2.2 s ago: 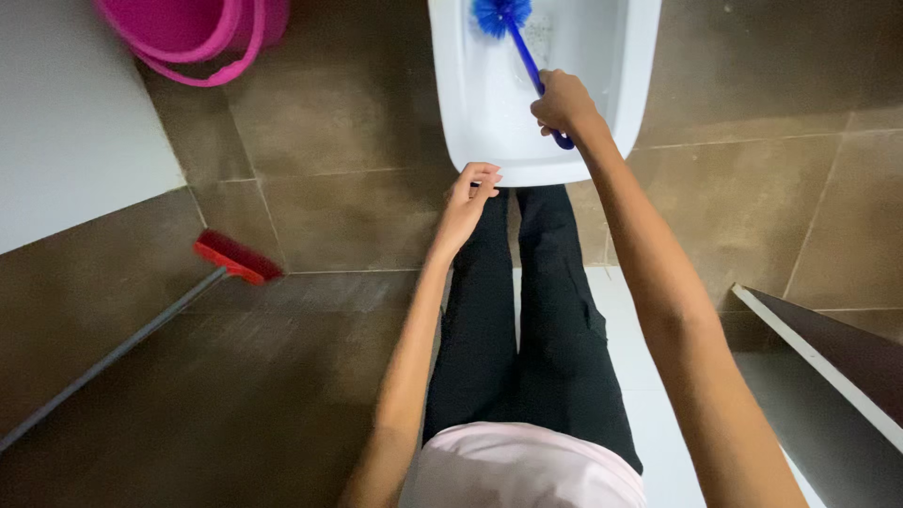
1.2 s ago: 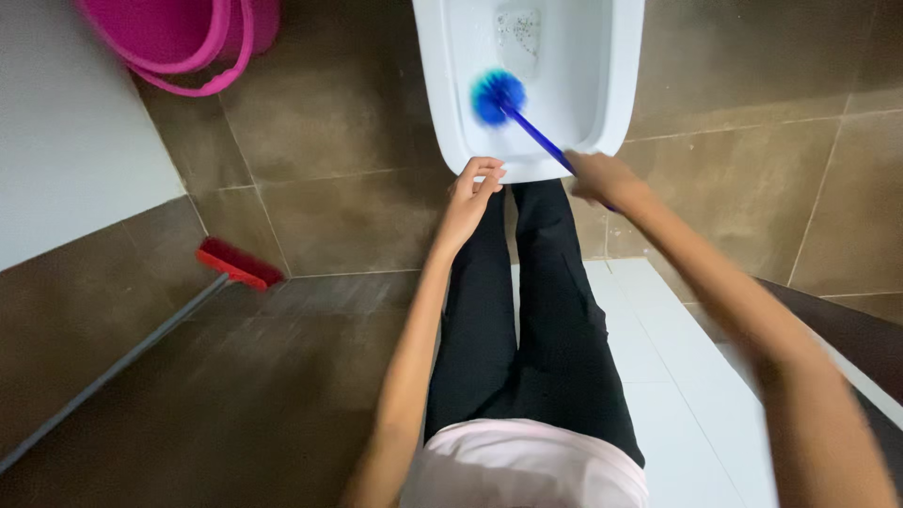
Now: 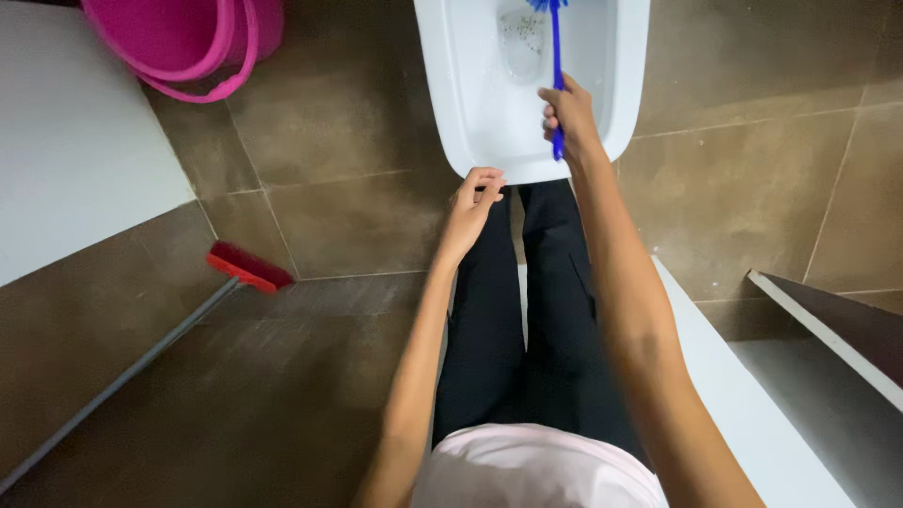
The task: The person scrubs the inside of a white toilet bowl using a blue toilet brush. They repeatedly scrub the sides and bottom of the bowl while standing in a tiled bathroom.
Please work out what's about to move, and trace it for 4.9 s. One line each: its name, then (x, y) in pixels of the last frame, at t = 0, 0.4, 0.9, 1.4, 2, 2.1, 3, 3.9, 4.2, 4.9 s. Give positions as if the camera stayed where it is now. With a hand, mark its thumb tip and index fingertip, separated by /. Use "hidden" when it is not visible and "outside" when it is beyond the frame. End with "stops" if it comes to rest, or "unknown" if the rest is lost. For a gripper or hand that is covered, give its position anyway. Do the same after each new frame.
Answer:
blue toilet brush: (557, 61) (516, 75) (551, 142) (568, 176) (591, 125) (582, 147) (600, 90) (529, 164) (502, 70) (589, 148)
left hand: (497, 180)/(500, 175) (498, 184)/(502, 178) (501, 184)/(503, 179) (500, 179)/(502, 173) (504, 179)/(507, 174) (504, 179)/(507, 173) (506, 182)/(507, 177) (507, 180)/(512, 175) (513, 184)/(516, 179) (550, 240)/(553, 224)
right hand: (539, 92)/(542, 81) (522, 118)/(525, 89) (588, 183)/(575, 152) (630, 225)/(604, 186) (629, 172)/(612, 127) (625, 184)/(613, 147) (634, 138)/(624, 97) (571, 204)/(556, 170) (528, 128)/(526, 87) (589, 206)/(599, 168)

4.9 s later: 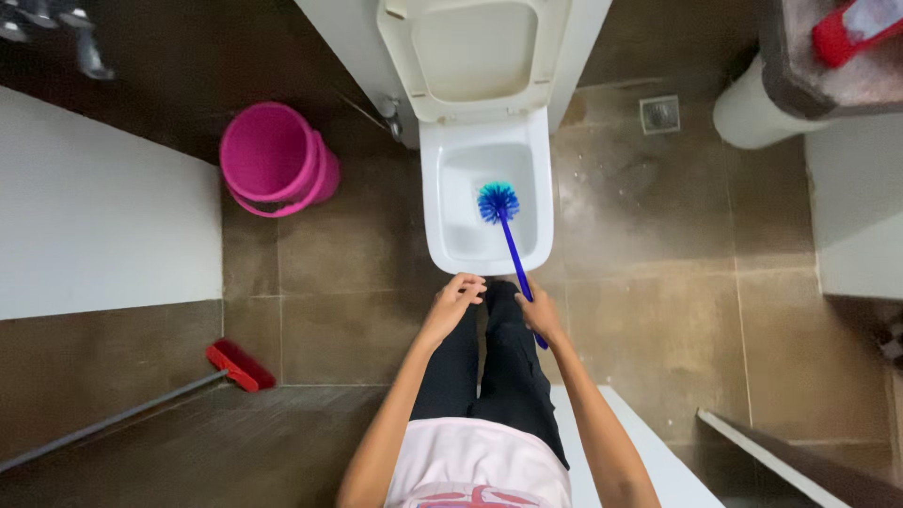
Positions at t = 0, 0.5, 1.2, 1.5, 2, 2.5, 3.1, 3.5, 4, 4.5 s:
blue toilet brush: (515, 258) (518, 275) (512, 285) (517, 273) (518, 263) (520, 263) (512, 272) (506, 281) (514, 290) (515, 283)
left hand: (476, 285)/(481, 282) (466, 290)/(474, 282) (424, 297)/(435, 291) (392, 290)/(404, 284) (424, 278)/(437, 270) (430, 274)/(443, 265) (408, 289)/(421, 282) (406, 301)/(418, 294) (444, 304)/(455, 296) (442, 299)/(453, 293)
right hand: (517, 296)/(524, 274) (511, 304)/(517, 282) (510, 318)/(511, 307) (518, 304)/(518, 296) (519, 293)/(517, 283) (520, 292)/(521, 281) (513, 302)/(514, 294) (510, 312)/(510, 303) (516, 319)/(520, 316) (517, 310)/(519, 304)

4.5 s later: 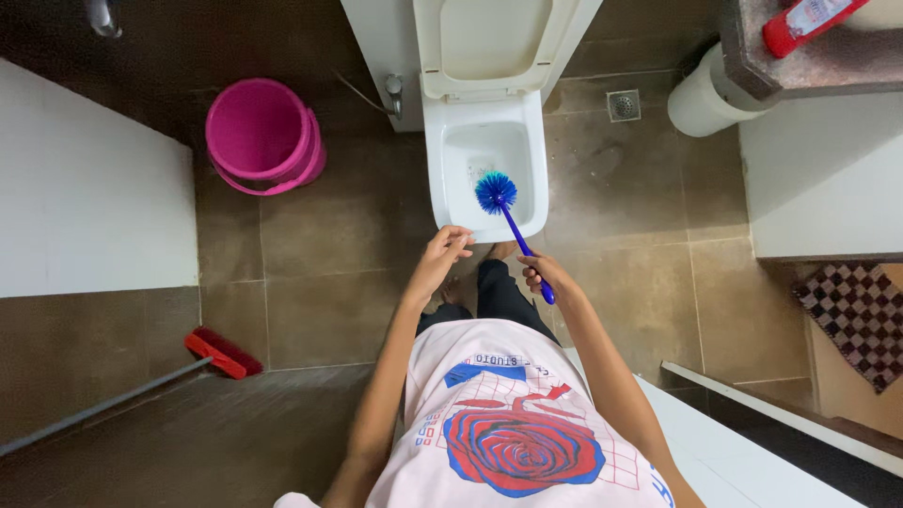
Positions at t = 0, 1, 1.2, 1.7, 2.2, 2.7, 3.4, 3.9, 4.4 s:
blue toilet brush: (516, 234) (477, 220) (468, 195) (479, 202) (486, 175) (464, 183) (467, 180) (465, 196) (469, 186)
left hand: (463, 237)/(470, 234) (441, 233)/(446, 233) (455, 236)/(460, 238) (459, 197)/(463, 198) (488, 195)/(492, 196) (482, 195)/(485, 196) (463, 200)/(467, 202) (466, 207)/(470, 205) (458, 212)/(462, 213)
right hand: (519, 259)/(520, 254) (484, 253)/(489, 248) (469, 212)/(474, 204) (494, 227)/(493, 212) (478, 200)/(487, 186) (472, 217)/(475, 192) (486, 215)/(482, 191) (492, 234)/(483, 208) (483, 219)/(483, 197)

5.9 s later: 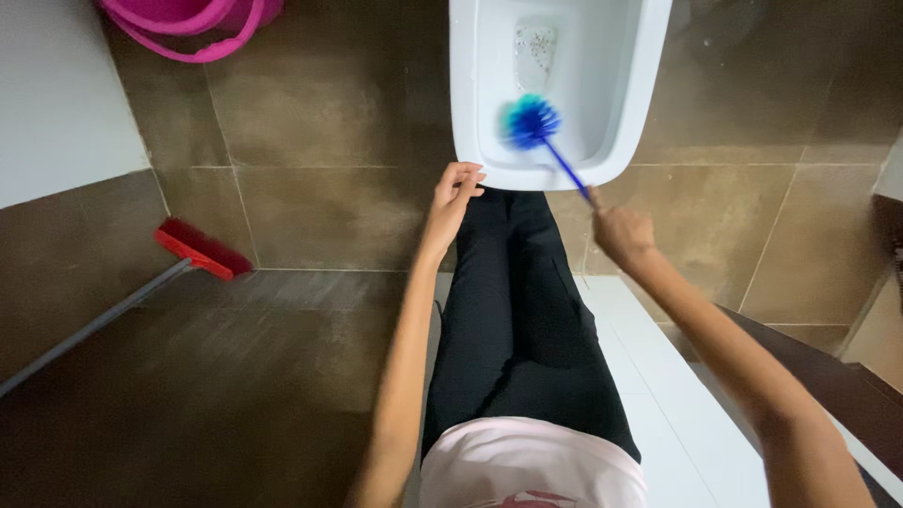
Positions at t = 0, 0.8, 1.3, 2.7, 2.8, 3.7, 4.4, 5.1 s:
blue toilet brush: (571, 174) (596, 171) (614, 130) (600, 137) (576, 169) (625, 142) (633, 131) (547, 57)
left hand: (475, 173)/(480, 169) (481, 172)/(486, 168) (477, 176)/(483, 172) (496, 181)/(500, 176) (492, 177)/(497, 172) (493, 180)/(498, 176) (491, 179)/(495, 174) (503, 176)/(508, 172)
right hand: (601, 216)/(595, 182) (630, 223)/(620, 184) (644, 180)/(634, 146) (616, 180)/(609, 144) (611, 208)/(597, 176) (655, 183)/(640, 146) (673, 156)/(651, 126) (572, 102)/(572, 72)

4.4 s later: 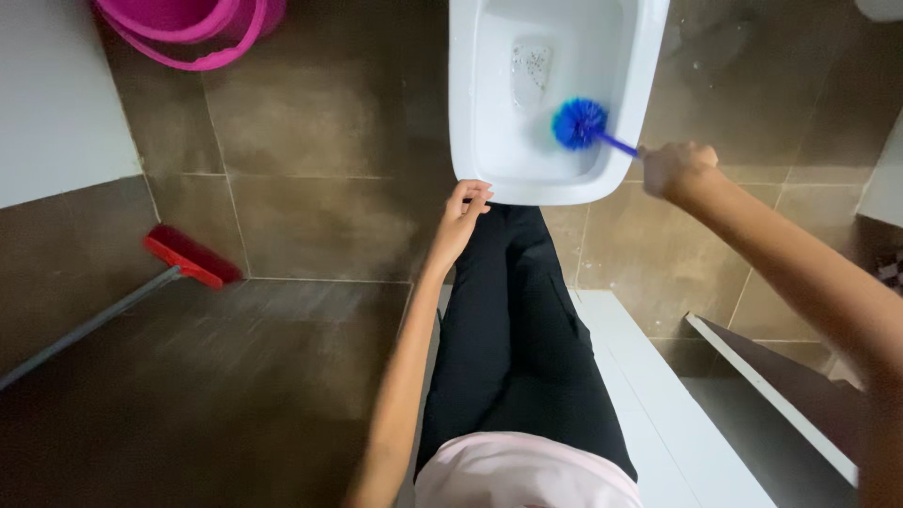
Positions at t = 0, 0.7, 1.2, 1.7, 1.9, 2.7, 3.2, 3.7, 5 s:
blue toilet brush: (622, 147) (539, 74) (559, 79) (534, 80) (588, 81) (526, 96) (525, 106) (529, 143) (530, 176)
left hand: (484, 191)/(488, 187) (496, 189)/(500, 186) (485, 189)/(489, 185) (486, 187)/(491, 182) (489, 185)/(492, 181) (491, 188)/(496, 183) (500, 187)/(504, 184) stops
right hand: (661, 172)/(640, 143) (563, 118)/(563, 89) (555, 105)/(558, 83) (534, 116)/(540, 90) (580, 115)/(589, 92) (541, 147)/(537, 108) (537, 159)/(534, 116) (557, 192)/(541, 145) (565, 235)/(550, 193)

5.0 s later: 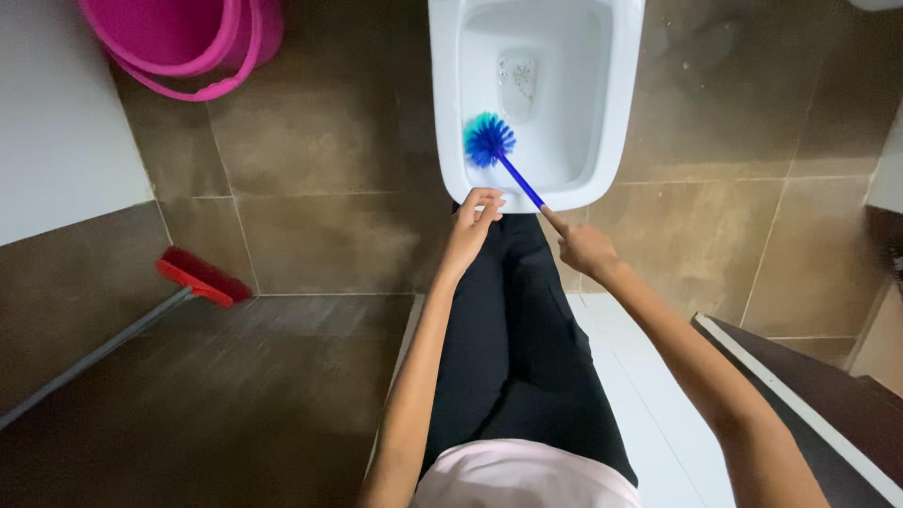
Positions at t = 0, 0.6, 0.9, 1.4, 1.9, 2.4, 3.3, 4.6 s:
blue toilet brush: (526, 188) (528, 189) (528, 190) (528, 189) (522, 174) (536, 142) (534, 142) (529, 158)
right hand: (564, 244)/(547, 204) (564, 246)/(546, 206) (564, 248)/(546, 207) (562, 249)/(546, 208) (552, 230)/(539, 188) (560, 194)/(547, 152) (558, 197)/(549, 156) (556, 216)/(543, 174)

